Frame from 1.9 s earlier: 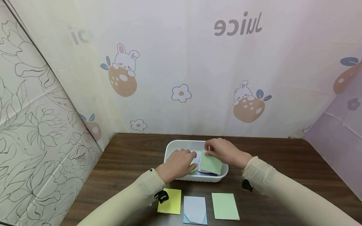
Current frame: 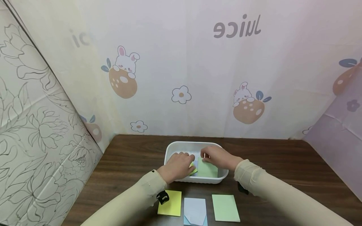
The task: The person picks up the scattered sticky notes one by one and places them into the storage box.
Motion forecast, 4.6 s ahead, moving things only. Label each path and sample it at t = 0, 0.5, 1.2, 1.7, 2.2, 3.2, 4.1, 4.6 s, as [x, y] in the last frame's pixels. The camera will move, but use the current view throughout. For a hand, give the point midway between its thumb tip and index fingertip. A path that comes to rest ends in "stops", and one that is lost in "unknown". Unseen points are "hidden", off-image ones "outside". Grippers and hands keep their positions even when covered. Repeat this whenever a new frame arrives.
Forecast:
left hand: [198, 166] [197, 166] [195, 166] [196, 164] [196, 162] [197, 162] [191, 167] [187, 170]
right hand: [208, 161] [208, 160] [205, 161] [204, 159] [204, 157] [203, 161] [200, 169] [198, 175]

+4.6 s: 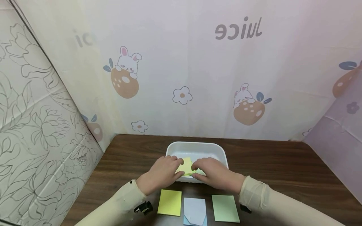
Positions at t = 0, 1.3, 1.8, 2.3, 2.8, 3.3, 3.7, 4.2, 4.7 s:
bright yellow sticky note pad: [170, 203] [170, 203] [170, 203] [170, 203] [170, 204] [170, 201] [169, 201] [170, 199] [168, 196]
left hand: [188, 170] [178, 187] [177, 197] [178, 205] [179, 206] [178, 202] [177, 194] [177, 192] [175, 187]
right hand: [198, 175] [192, 185] [190, 194] [190, 197] [190, 197] [189, 196] [189, 195] stops

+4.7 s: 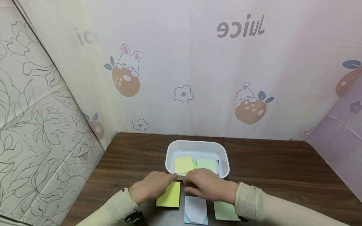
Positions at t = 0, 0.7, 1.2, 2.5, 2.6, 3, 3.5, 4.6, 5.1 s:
bright yellow sticky note pad: [169, 194] [168, 190] [168, 189] [170, 185] [170, 184] [170, 181] [171, 177] [172, 169] [173, 166]
left hand: [176, 186] [174, 182] [174, 181] [174, 176] [175, 175] [175, 173] [175, 169] [174, 161] [175, 158]
right hand: [191, 191] [189, 186] [189, 185] [190, 181] [190, 181] [191, 178] [192, 177] [195, 174] [196, 171]

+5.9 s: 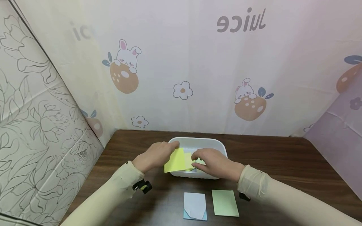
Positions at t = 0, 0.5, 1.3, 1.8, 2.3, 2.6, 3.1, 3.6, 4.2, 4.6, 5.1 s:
bright yellow sticky note pad: [175, 160] [177, 160] [180, 157] [181, 157] [182, 157] [183, 158] [183, 158] stops
left hand: [178, 152] [180, 152] [183, 150] [185, 150] [187, 150] [188, 150] [189, 151] [189, 153] [192, 155] stops

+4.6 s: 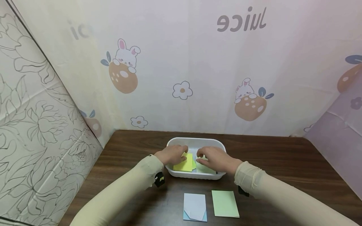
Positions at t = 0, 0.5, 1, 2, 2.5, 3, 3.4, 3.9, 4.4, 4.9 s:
left hand: [192, 157] [192, 156] [193, 156] [197, 164] [202, 170] [206, 178] [208, 184] [212, 193] [216, 197] [213, 197]
right hand: [203, 161] [203, 160] [204, 161] [207, 170] [211, 175] [217, 182] [223, 190] [225, 197] [224, 203] [224, 203]

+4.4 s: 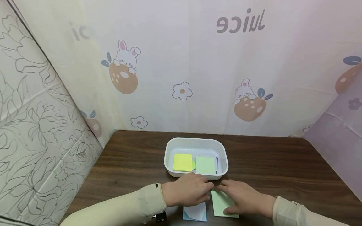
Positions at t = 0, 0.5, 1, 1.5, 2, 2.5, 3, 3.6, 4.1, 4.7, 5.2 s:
light green sticky note pad: [225, 204] [225, 204] [226, 204] [226, 202] [227, 198] [227, 195] [229, 193] [228, 188] [228, 184] [228, 180] [227, 176]
left hand: [215, 196] [213, 197] [211, 196] [210, 196] [214, 195] [215, 193] [215, 190] [215, 188] [216, 185] [214, 182] [212, 176]
right hand: [224, 203] [223, 203] [225, 202] [224, 194] [225, 190] [225, 188] [225, 184] [226, 181] [226, 176] [227, 171] [227, 167]

